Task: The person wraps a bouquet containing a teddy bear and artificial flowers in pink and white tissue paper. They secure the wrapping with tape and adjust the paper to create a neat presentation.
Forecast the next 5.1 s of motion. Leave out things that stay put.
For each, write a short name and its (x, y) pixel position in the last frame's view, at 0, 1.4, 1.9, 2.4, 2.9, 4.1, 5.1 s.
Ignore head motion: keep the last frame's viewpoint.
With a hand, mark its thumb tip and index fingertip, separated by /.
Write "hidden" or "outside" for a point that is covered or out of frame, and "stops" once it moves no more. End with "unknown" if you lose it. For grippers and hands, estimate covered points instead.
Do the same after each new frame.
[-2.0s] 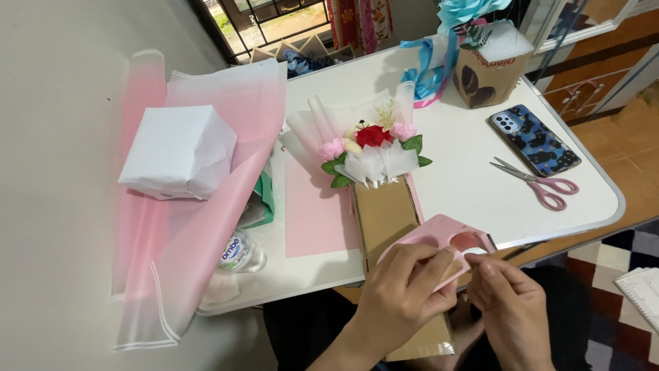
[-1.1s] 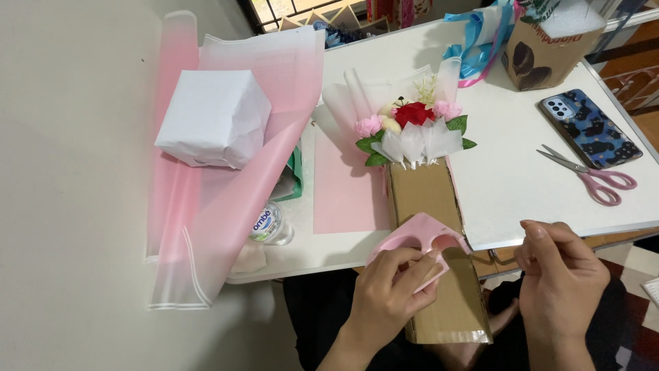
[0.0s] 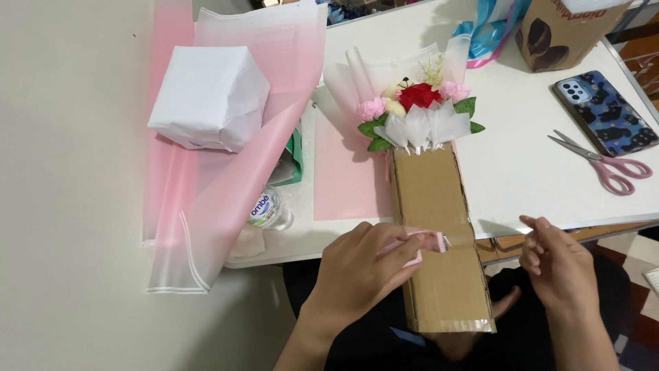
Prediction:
pink tape dispenser: (410, 245) (484, 281) (485, 293) (483, 271) (533, 203) (509, 150) (509, 150)
strip of clear tape: (484, 230) (509, 293) (537, 303) (533, 284) (598, 269) (552, 252) (417, 233)
left hand: (408, 248)/(422, 244) (466, 271)/(484, 281) (490, 301)/(508, 287) (500, 294)/(505, 263) (546, 218)/(547, 165) (555, 274)/(549, 241) (361, 221)/(363, 221)
right hand: (538, 222)/(525, 225) (511, 291)/(522, 303) (551, 297)/(560, 309) (538, 277)/(553, 290) outside (568, 275)/(553, 249) (479, 246)/(479, 245)

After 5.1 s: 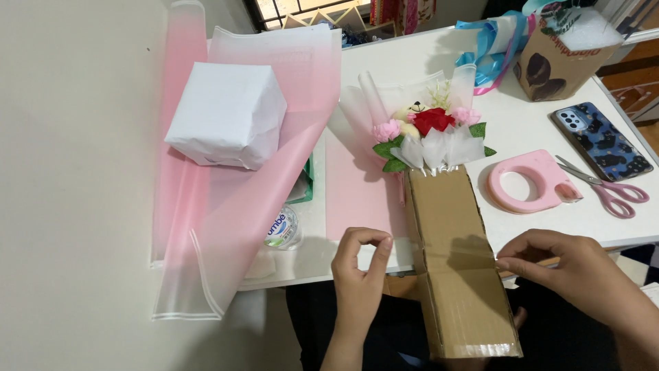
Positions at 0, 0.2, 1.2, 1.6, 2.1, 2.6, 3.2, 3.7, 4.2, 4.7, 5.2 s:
teddy bear and flower bouquet on a cardboard base: (438, 177) (438, 177) (469, 170) (483, 163) (482, 163) (479, 165) (469, 190) (461, 185) (467, 189) stops
strip of clear tape: (443, 253) (432, 235) (452, 175) (469, 160) (462, 161) (464, 162) (470, 188) (459, 187) stops
left hand: (391, 240)/(392, 240) (369, 228)/(371, 228) (404, 179)/(406, 183) (421, 169)/(424, 171) (415, 171)/(423, 175) (425, 178)/(430, 182) (417, 199)/(422, 201) (407, 199)/(417, 203) (413, 203)/(420, 207) (428, 196)/(428, 206) (430, 196)/(429, 206)
right hand: (502, 265)/(501, 264) (501, 247)/(497, 244) (501, 169)/(519, 171) (516, 149)/(536, 154) (499, 148)/(512, 154) (500, 149)/(513, 156) (522, 174)/(526, 187) (507, 178)/(518, 190) (504, 176)/(516, 193) (501, 181)/(511, 196) (496, 183)/(507, 197)

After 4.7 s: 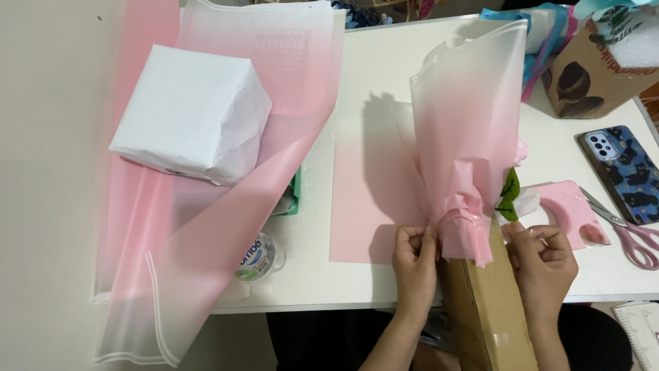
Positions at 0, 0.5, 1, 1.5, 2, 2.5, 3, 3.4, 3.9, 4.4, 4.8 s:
teddy bear and flower bouquet on a cardboard base: (476, 220) (474, 217) (473, 216) (472, 216) (473, 211) (468, 215) (463, 213) (456, 214) (451, 216) (447, 212) (467, 217)
strip of clear tape: (471, 226) (470, 222) (469, 221) (467, 223) (474, 217) (465, 217) (462, 216) (453, 215) (448, 219) (439, 215) hidden
left hand: (430, 228)/(430, 238) (432, 226)/(430, 237) (432, 226)/(430, 236) (432, 225)/(427, 230) (502, 280)/(455, 221) (480, 273)/(429, 223) (469, 270)/(430, 217) (465, 271)/(423, 217) (459, 273)/(422, 219) (444, 269)/(420, 222) (448, 270)/(419, 228)
right hand: (518, 222)/(528, 242) (512, 223)/(523, 241) (508, 223)/(520, 238) (506, 221)/(518, 241) (503, 220)/(515, 239) (498, 224)/(507, 242) (486, 229)/(482, 244) (478, 228)/(481, 254) (471, 232)/(483, 262) (472, 236)/(481, 263) (501, 274)/(490, 233)

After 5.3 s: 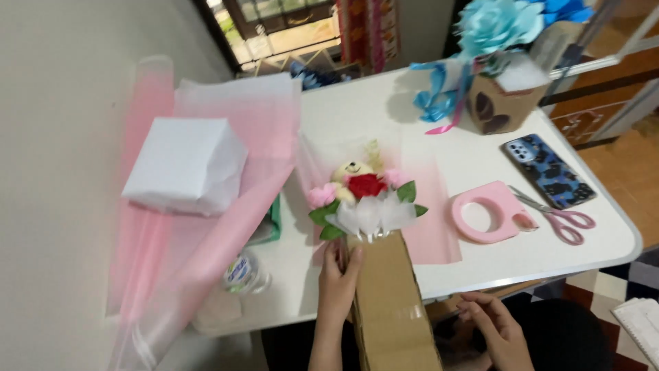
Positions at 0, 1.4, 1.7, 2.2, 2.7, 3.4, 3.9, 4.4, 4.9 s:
teddy bear and flower bouquet on a cardboard base: (376, 237) (468, 272) (470, 275) (465, 289) (463, 288) (464, 289) (471, 288) (478, 287) (461, 281)
left hand: (359, 251)/(343, 238) (362, 253)/(347, 215) (373, 192)/(355, 156) (361, 223)/(357, 178) (365, 218)/(354, 172) (356, 210)/(349, 179) (378, 297)/(366, 262) (412, 246)/(390, 208) (370, 190)/(372, 175)
right hand: (473, 305)/(463, 296) (489, 317)/(483, 276) (496, 303)/(493, 269) (495, 318)/(497, 281) (500, 308)/(489, 290) (513, 357)/(500, 326) unknown

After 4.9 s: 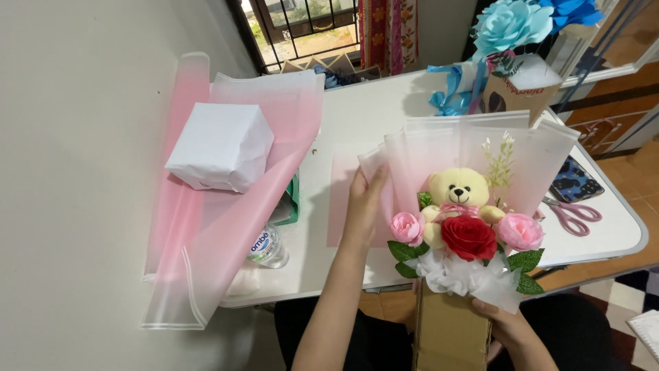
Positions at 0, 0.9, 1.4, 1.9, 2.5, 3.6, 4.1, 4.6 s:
teddy bear and flower bouquet on a cardboard base: (465, 260) (465, 265) (463, 267) (458, 263) (498, 251) (448, 251) (440, 250) (411, 229)
left hand: (384, 165)/(385, 156) (396, 168)/(354, 129) (362, 196)/(338, 173) (448, 310)/(428, 280) (461, 325)/(439, 269) (450, 306)/(404, 262) (443, 301)/(397, 265) (448, 305)/(403, 259)
right hand: (476, 301)/(474, 278) (471, 299)/(479, 278) (469, 312)/(474, 292) (478, 303)/(475, 275) (503, 291)/(495, 271) (469, 274)/(459, 277) (439, 283)/(456, 249) (423, 357)/(462, 263)

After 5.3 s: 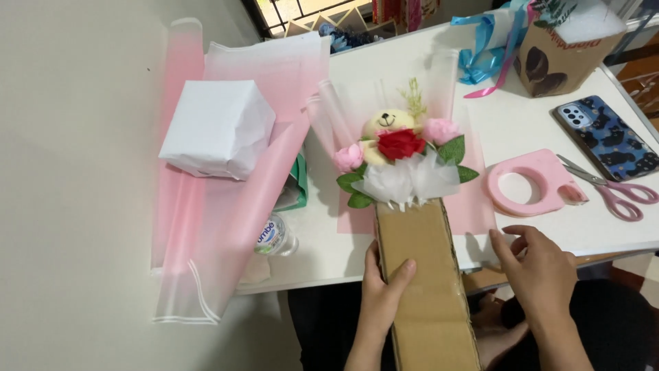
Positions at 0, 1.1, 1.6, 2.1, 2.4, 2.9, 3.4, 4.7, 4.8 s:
teddy bear and flower bouquet on a cardboard base: (409, 201) (374, 161) stops
small pink gradient wrapping sheet: (465, 201) hidden (473, 201) (473, 230) (463, 235) (465, 241) (463, 244) (488, 291) (487, 295)
left hand: (411, 262)/(388, 234) (370, 195)/(344, 185) (490, 267)/(450, 231) (444, 309)/(438, 308) (418, 279)/(442, 271) (422, 278)/(451, 282) (439, 282)/(446, 284) (438, 319)/(434, 312) (435, 320)/(433, 312)

